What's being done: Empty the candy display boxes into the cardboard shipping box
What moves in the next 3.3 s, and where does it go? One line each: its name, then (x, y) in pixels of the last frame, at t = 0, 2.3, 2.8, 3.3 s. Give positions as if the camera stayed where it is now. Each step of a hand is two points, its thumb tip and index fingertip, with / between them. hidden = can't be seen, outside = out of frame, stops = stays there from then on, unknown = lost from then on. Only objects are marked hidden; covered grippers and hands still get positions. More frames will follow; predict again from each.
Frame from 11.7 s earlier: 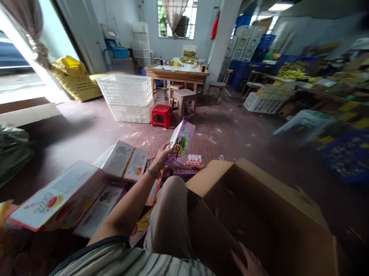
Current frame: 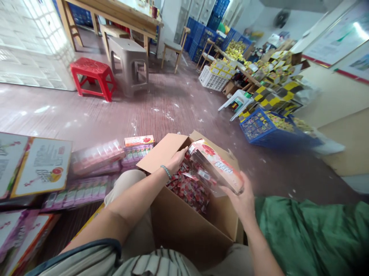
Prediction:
pink and yellow grapefruit candy display box: hidden (84, 184) (233, 188) (208, 181)
left hand: (189, 146)/(191, 148) (58, 194)/(68, 181) (218, 181)/(212, 169) (206, 174)/(213, 178)

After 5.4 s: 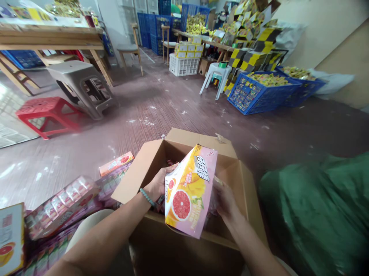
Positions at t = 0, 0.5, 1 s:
pink and yellow grapefruit candy display box: (191, 190) (194, 180) (188, 173)
left hand: (180, 168)/(188, 167) (173, 159)/(177, 157) (173, 161)/(180, 161)
right hand: (208, 179)/(207, 178) (222, 171)/(221, 175) (201, 185)/(215, 171)

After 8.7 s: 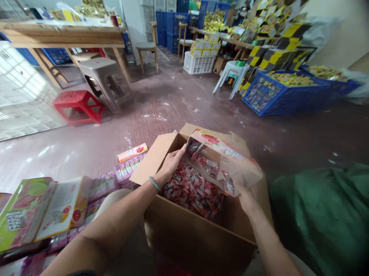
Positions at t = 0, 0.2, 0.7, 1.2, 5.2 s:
peach and white grapefruit candy display box: (221, 161) (226, 173) (227, 174) (207, 176) hidden
left hand: (187, 146)/(192, 154) (188, 153)/(192, 168) (179, 158)/(184, 160) (184, 162)/(189, 159) (206, 173)/(212, 175)
right hand: (236, 177)/(240, 170) (244, 176)/(246, 168) (256, 182)/(244, 175) (227, 197)/(213, 188) (232, 180)/(222, 176)

